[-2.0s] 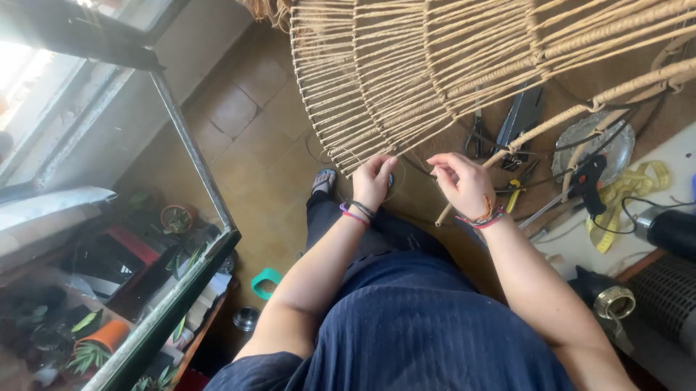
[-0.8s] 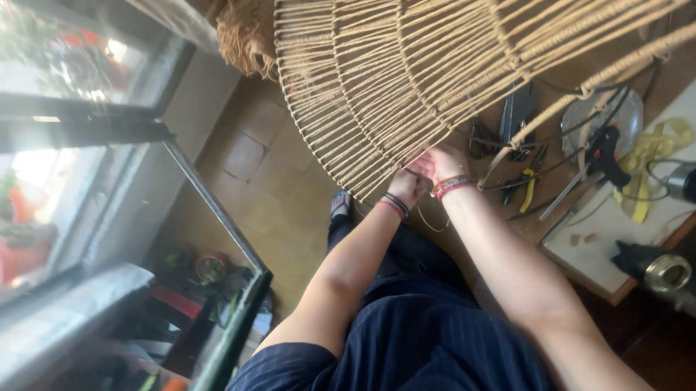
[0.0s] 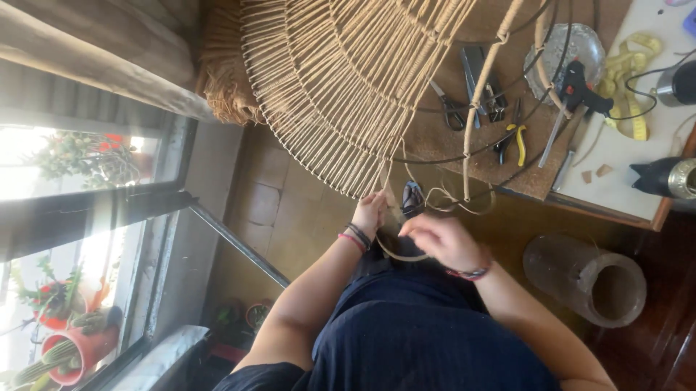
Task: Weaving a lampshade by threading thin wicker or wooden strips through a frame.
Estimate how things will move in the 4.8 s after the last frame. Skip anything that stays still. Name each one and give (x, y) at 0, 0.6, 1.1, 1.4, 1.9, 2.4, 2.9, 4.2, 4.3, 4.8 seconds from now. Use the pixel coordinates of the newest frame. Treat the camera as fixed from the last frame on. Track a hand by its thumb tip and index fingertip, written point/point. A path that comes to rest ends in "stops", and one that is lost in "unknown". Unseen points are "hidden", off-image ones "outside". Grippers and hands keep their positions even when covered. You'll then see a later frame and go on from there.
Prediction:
thin tan wicker strand: (408, 234) (419, 179) (420, 208) (411, 210) (406, 206) (411, 217) (407, 216) (409, 227) (408, 225) (416, 210)
left hand: (380, 191)/(385, 197) (393, 206)/(381, 212) (388, 189)/(383, 212) (384, 195)/(392, 208) (397, 199)/(402, 203) (404, 201)/(399, 207) (393, 194)/(399, 209) (399, 197)/(394, 215) (400, 200)/(395, 216) (393, 203)/(388, 212)
right hand: (414, 234)/(403, 231) (432, 120)/(416, 132) (395, 189)/(390, 186) (411, 140)/(406, 157) (403, 223)/(406, 236) (410, 195)/(416, 186) (409, 197)/(419, 194) (421, 225)/(424, 233) (413, 216)/(417, 218) (436, 148)/(434, 161)

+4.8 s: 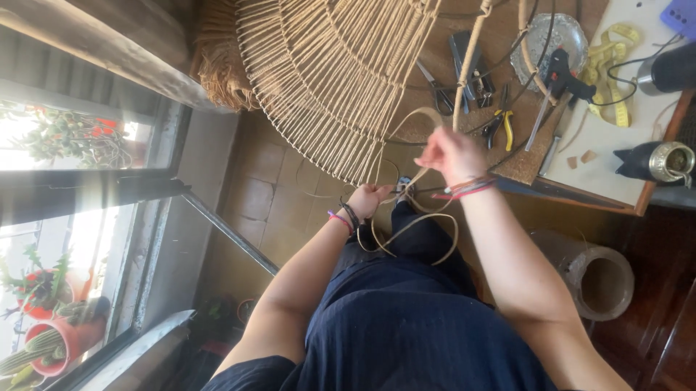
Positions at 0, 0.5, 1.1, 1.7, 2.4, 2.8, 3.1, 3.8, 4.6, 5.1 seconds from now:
thin tan wicker strand: (411, 195) (398, 194) (397, 201) (392, 202) (408, 203) (406, 193) (397, 189) (401, 198) (404, 169) (407, 208)
left hand: (389, 189)/(384, 199) (379, 177)/(379, 189) (380, 180)/(377, 193) (380, 178)/(379, 192) (368, 178)/(378, 185) (366, 179)/(377, 188) (367, 185)/(378, 191) (374, 197)/(372, 200) (370, 188)/(370, 210) (374, 205)/(363, 208)
right hand: (431, 131)/(430, 145) (399, 193)/(399, 178) (429, 153)/(419, 126) (401, 189)/(405, 185) (433, 211)/(440, 213) (426, 146)/(427, 140) (421, 159)/(424, 159) (435, 153)/(429, 162) (392, 203)/(381, 208) (441, 120)/(416, 129)

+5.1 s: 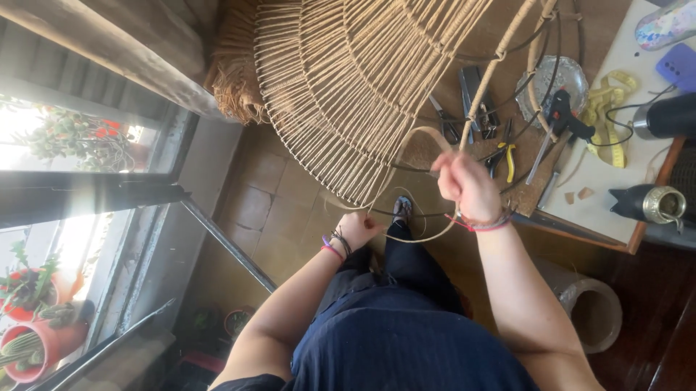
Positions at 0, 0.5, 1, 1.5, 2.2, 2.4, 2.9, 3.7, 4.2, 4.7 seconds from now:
thin tan wicker strand: (419, 237) (418, 220) (390, 201) (388, 192) (366, 239) (370, 225) (372, 218) (368, 244) (379, 230) (381, 234)
left hand: (383, 229)/(371, 230) (391, 223)/(376, 226) (358, 205)/(363, 208) (369, 203)/(355, 210) (368, 219)/(368, 230) (369, 223)/(373, 239) (371, 216)/(377, 224) (366, 224)/(383, 229) (370, 233)/(376, 245) (375, 243)/(365, 260)
right hand: (461, 155)/(436, 161) (455, 161)/(429, 161) (432, 193)/(416, 187) (404, 182)/(401, 184) (390, 229)/(393, 225) (386, 230)/(396, 224) (384, 229)/(396, 227) (365, 266)/(363, 268) (387, 261)/(391, 263) (384, 262)/(390, 267)

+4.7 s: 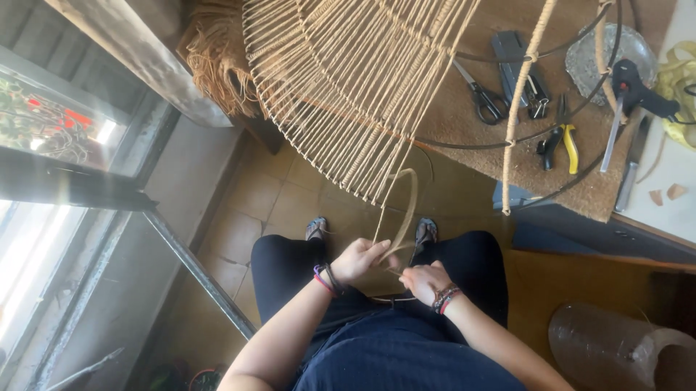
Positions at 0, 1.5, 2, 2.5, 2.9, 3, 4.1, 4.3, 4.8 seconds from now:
thin tan wicker strand: (398, 237) (390, 246) (389, 244) (401, 235) (387, 243) (391, 267) (403, 152) (410, 153) (439, 128)
left hand: (394, 242)/(380, 267) (383, 249)/(378, 235) (393, 232)/(394, 247) (394, 237)/(380, 257) (387, 237)/(378, 257) (392, 248)/(370, 250) (404, 185)/(392, 183) (400, 208)/(384, 201) (432, 263)/(424, 262)
right hand: (401, 280)/(409, 287) (424, 247)/(402, 254) (405, 274)/(406, 273) (399, 281)/(395, 265) (403, 258)/(400, 257) (414, 247)/(401, 222) (408, 137)/(409, 146) (423, 119)/(422, 124) (442, 107)/(438, 115)

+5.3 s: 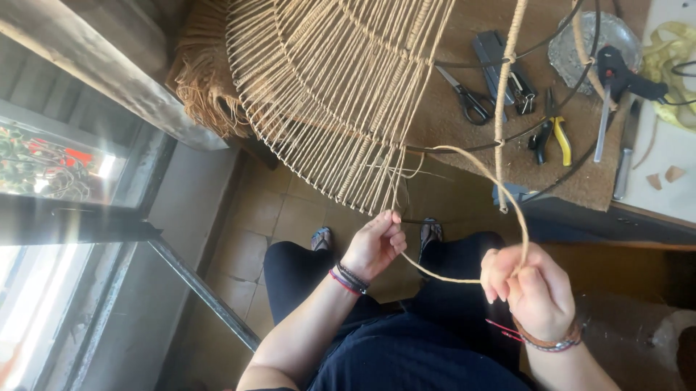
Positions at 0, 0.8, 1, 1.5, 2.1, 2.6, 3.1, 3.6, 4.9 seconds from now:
thin tan wicker strand: (478, 277) (408, 225) (419, 211) (434, 217) (404, 226) (412, 231) (394, 217) (433, 206) (402, 163)
left hand: (389, 212)/(394, 221) (392, 229)/(406, 259) (406, 248)/(379, 249) (406, 242)/(380, 249) (401, 232)/(414, 256) (400, 248)/(387, 262) (383, 230)/(391, 237) (405, 243)/(383, 249) (425, 176)/(402, 148)
right hand: (516, 273)/(500, 275) (425, 275)/(423, 285) (446, 229)/(421, 202) (439, 232)/(418, 216) (419, 276)/(422, 286) (429, 252)/(413, 241) (434, 179)/(413, 175) (424, 222)/(407, 229) (422, 124)/(422, 136)

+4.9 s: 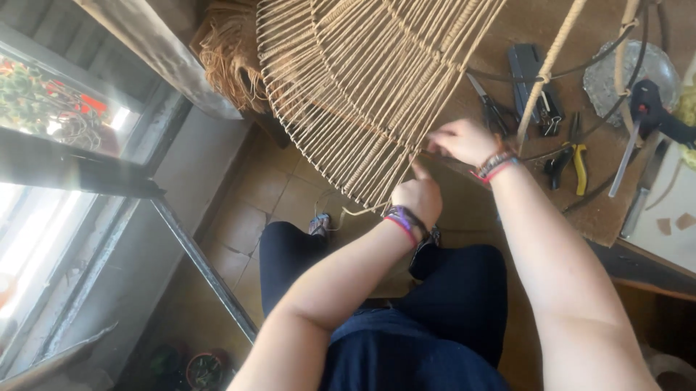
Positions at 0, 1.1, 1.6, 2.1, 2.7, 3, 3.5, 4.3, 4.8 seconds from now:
thin tan wicker strand: (408, 174) (454, 208) (463, 169) (447, 244) (445, 204) (450, 233) (442, 228) (443, 241) (440, 239)
left hand: (430, 189)/(410, 157) (482, 44)/(492, 23) (437, 202)/(431, 214) (408, 211)/(399, 197) (417, 227)/(413, 207) (414, 228)/(402, 213) (406, 222)/(403, 205) (418, 230)/(404, 210) (410, 234)/(400, 201)
right hand: (433, 137)/(432, 149) (522, 16)/(502, 18) (520, 74)/(492, 94) (463, 236)/(453, 250) (444, 252)/(433, 258) (477, 217)/(460, 182) (517, 216)/(465, 226) (505, 223)/(462, 199) (513, 212)/(483, 248)

